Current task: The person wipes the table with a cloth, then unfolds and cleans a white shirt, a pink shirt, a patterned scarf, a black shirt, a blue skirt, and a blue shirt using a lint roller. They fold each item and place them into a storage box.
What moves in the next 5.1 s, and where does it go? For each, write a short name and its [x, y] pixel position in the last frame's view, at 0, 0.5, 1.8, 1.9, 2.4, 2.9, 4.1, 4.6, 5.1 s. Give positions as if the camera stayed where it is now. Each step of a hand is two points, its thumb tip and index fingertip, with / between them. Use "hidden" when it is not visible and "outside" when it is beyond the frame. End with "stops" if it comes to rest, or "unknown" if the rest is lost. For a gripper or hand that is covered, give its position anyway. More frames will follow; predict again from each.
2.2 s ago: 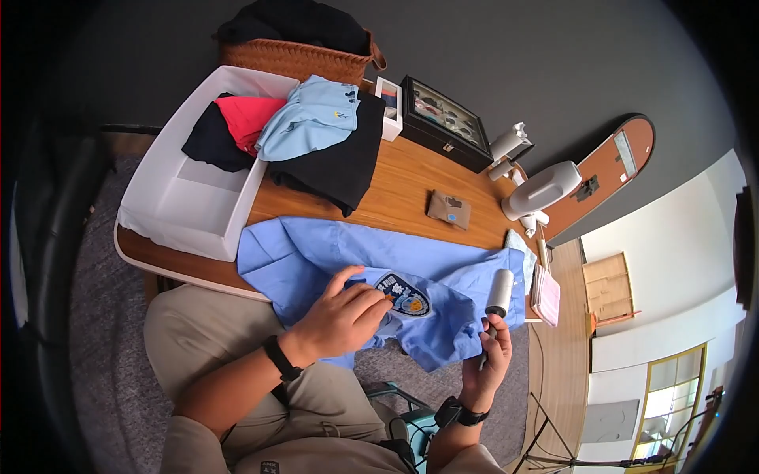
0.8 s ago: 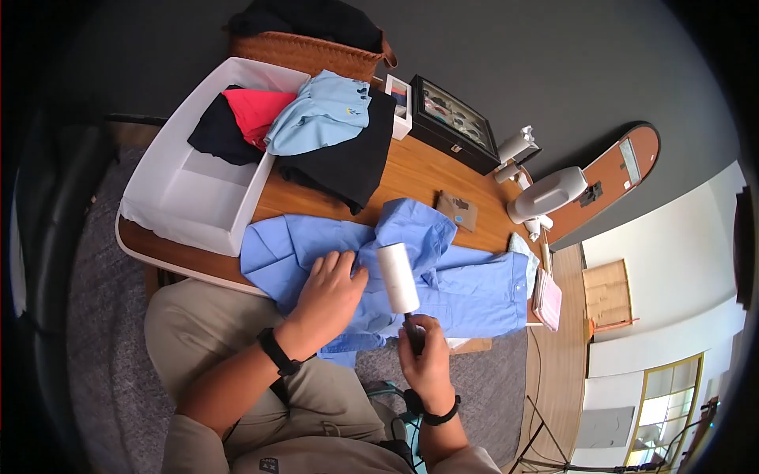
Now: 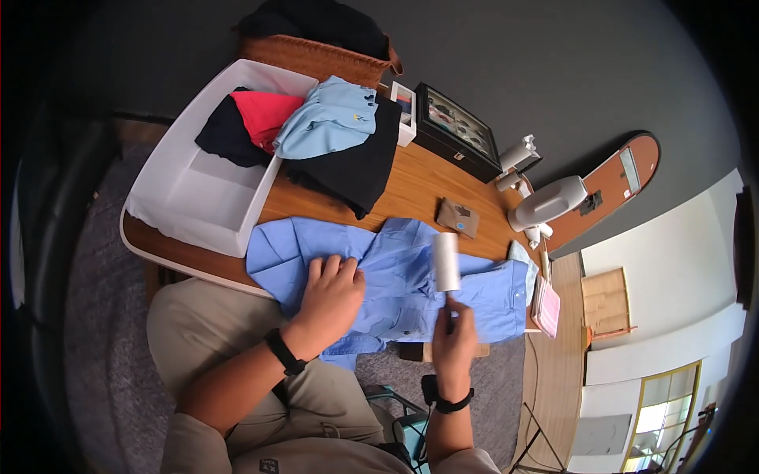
white lint roller with dark handle: [447, 265] [446, 252] [446, 300] [419, 310] [515, 298] [512, 270] [518, 280] [462, 252] [507, 257]
left hand: [354, 290]/[357, 275] [355, 290]/[354, 272] [349, 247]/[349, 239] [344, 243]/[343, 238] [346, 248]/[342, 245] [331, 245]/[326, 243] [322, 262]/[318, 249] stops
right hand: [439, 313]/[447, 302] [443, 287]/[447, 276] [440, 345]/[441, 338] [434, 350]/[432, 341] [510, 325]/[509, 317] [501, 314]/[502, 301] [508, 306]/[513, 296] [463, 285]/[465, 274] [505, 279]/[509, 273]

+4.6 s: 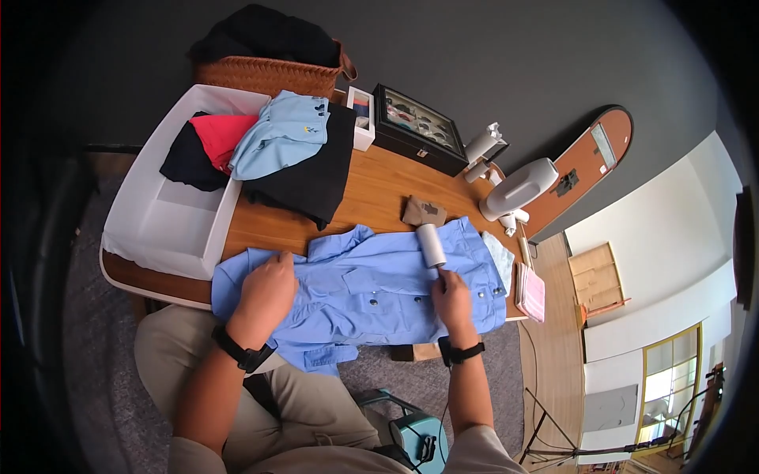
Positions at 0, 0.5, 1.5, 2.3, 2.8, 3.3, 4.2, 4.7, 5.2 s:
white lint roller with dark handle: [432, 249] [480, 248] [461, 284] [429, 302] [483, 303] [427, 317] [499, 322] [469, 319] [464, 298]
left hand: [290, 276]/[284, 263] [292, 277]/[286, 264] [288, 258]/[283, 248] unknown
right hand: [436, 282]/[438, 271] [481, 271]/[485, 264] [461, 317]/[465, 307] [433, 339]/[437, 327] [479, 330]/[483, 323] [432, 359]/[438, 346] [493, 347]/[498, 340] [469, 353]/[473, 344] [470, 327]/[472, 319]

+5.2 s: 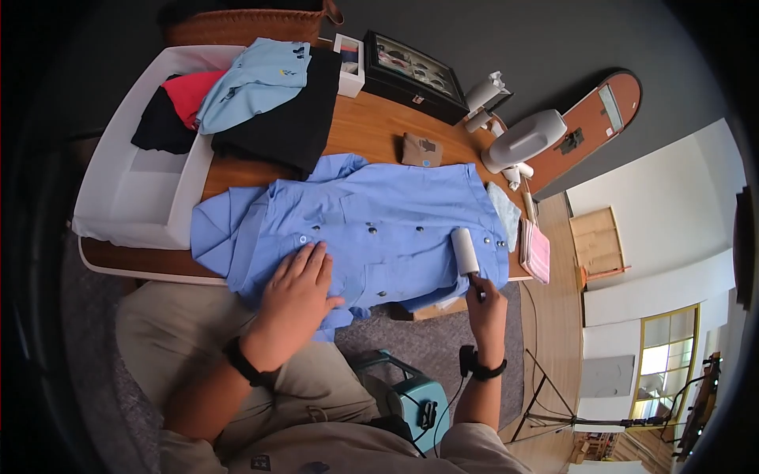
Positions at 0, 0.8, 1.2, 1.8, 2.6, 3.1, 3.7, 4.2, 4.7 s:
white lint roller with dark handle: [466, 255] [405, 270] [487, 270] [526, 265] [472, 240] [491, 244] [504, 258] [390, 278] [496, 262]
left hand: [333, 299]/[327, 260] [307, 271]/[315, 233] [306, 271]/[313, 232] [303, 267]/[319, 239] [308, 257]/[311, 239] [299, 259]/[310, 241] [301, 271]/[297, 252] [307, 277]/[304, 251] [306, 276]/[303, 250]
right hand: [474, 288]/[476, 278] [415, 315]/[418, 301] [484, 300]/[488, 291] [514, 293]/[518, 284] [480, 271]/[483, 261] [488, 276]/[492, 268] [509, 284]/[512, 277] [406, 323]/[409, 309] [494, 289]/[497, 283]

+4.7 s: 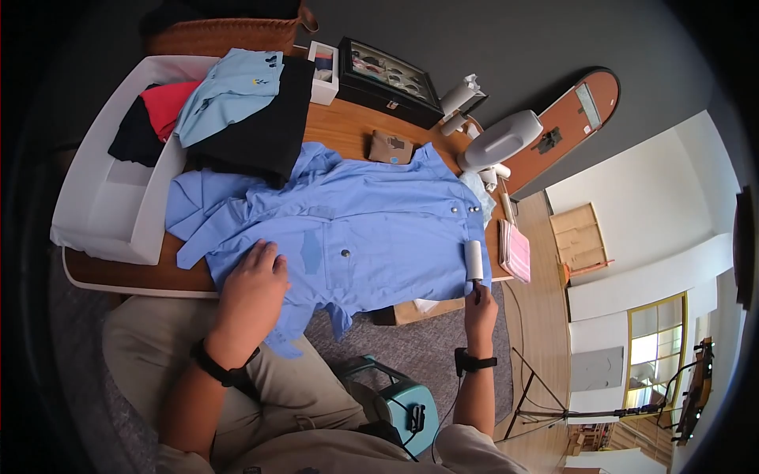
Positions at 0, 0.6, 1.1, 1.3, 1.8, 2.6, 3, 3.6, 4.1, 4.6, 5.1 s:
blue button-up uniform shirt: [334, 235] [327, 234] [320, 228] [313, 231] [308, 228] [309, 228] [310, 227] [312, 226] [308, 229] [310, 229] [303, 231]
white lint roller with dark handle: [474, 263] [377, 272] [323, 264] [339, 250] [332, 246] [318, 258] [314, 262] [307, 260] [297, 259] [275, 273] [262, 282]
left hand: [283, 285]/[279, 259] [265, 304]/[264, 284] [259, 314]/[250, 297] [260, 317]/[249, 298] stops
right hand: [474, 291]/[477, 284] [392, 323]/[395, 305] [340, 314]/[341, 295] [348, 306]/[349, 286] [345, 298]/[346, 279] [333, 310]/[333, 290] [337, 309]/[335, 292] [322, 315]/[322, 295] [316, 312]/[314, 292] [310, 317]/[305, 298] [306, 318]/[299, 296]

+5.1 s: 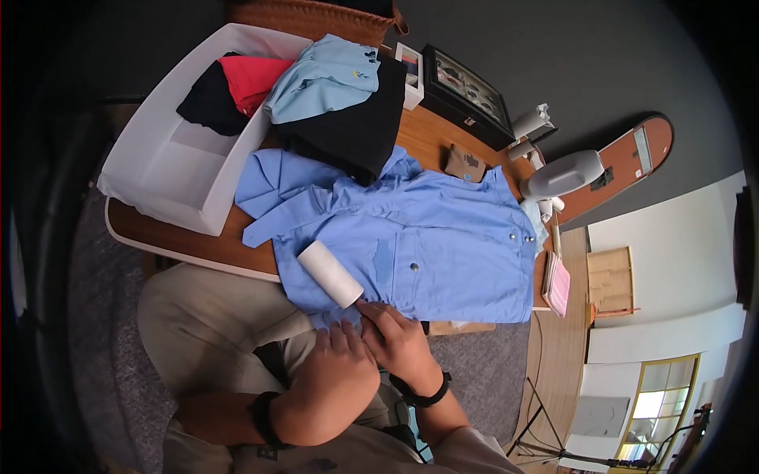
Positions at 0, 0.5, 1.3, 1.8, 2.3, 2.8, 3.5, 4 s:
blue button-up uniform shirt: [387, 235] [386, 237] [384, 238] [384, 237] [384, 239] [384, 247] [407, 249] [429, 244]
white lint roller with dark handle: [332, 276] [335, 266] [324, 267] [345, 249] [361, 242] [352, 269] [456, 252] [539, 196]
left hand: [348, 361]/[340, 340] [339, 359]/[325, 335] [327, 336]/[314, 312] [323, 334]/[312, 308] [334, 314]/[328, 282] [331, 331]/[324, 304] [337, 266]/[343, 226] [345, 252]/[344, 206]
right hand: [370, 319]/[369, 297] [360, 319]/[359, 299] [354, 319]/[350, 296] [364, 308]/[365, 284] [382, 296]/[383, 276] [377, 321]/[376, 302] [489, 305]/[493, 294] [564, 195]/[571, 192]

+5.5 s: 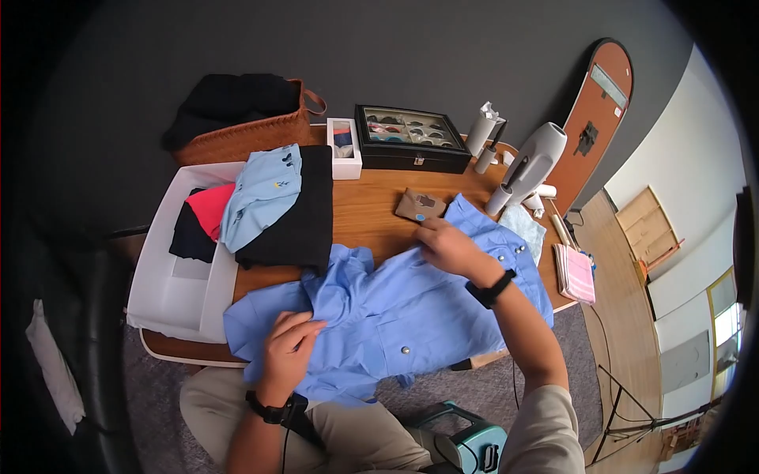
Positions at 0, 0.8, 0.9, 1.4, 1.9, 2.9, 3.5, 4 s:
blue button-up uniform shirt: [385, 310] [383, 332] [382, 332] [378, 336] [381, 336] [392, 327] [389, 320] [388, 321]
left hand: [315, 332]/[320, 324] [318, 354]/[344, 322] [309, 352]/[333, 320] [302, 347]/[318, 329] [299, 299]/[319, 285] [290, 305]/[320, 296] [312, 284]/[317, 271] [312, 285]/[318, 261]
right hand: [426, 256]/[418, 242] [401, 349]/[406, 303] [413, 351]/[406, 308] [416, 374]/[391, 367] [406, 353]/[407, 312] [445, 247]/[444, 241] [425, 262]/[433, 243] [430, 265]/[417, 249]

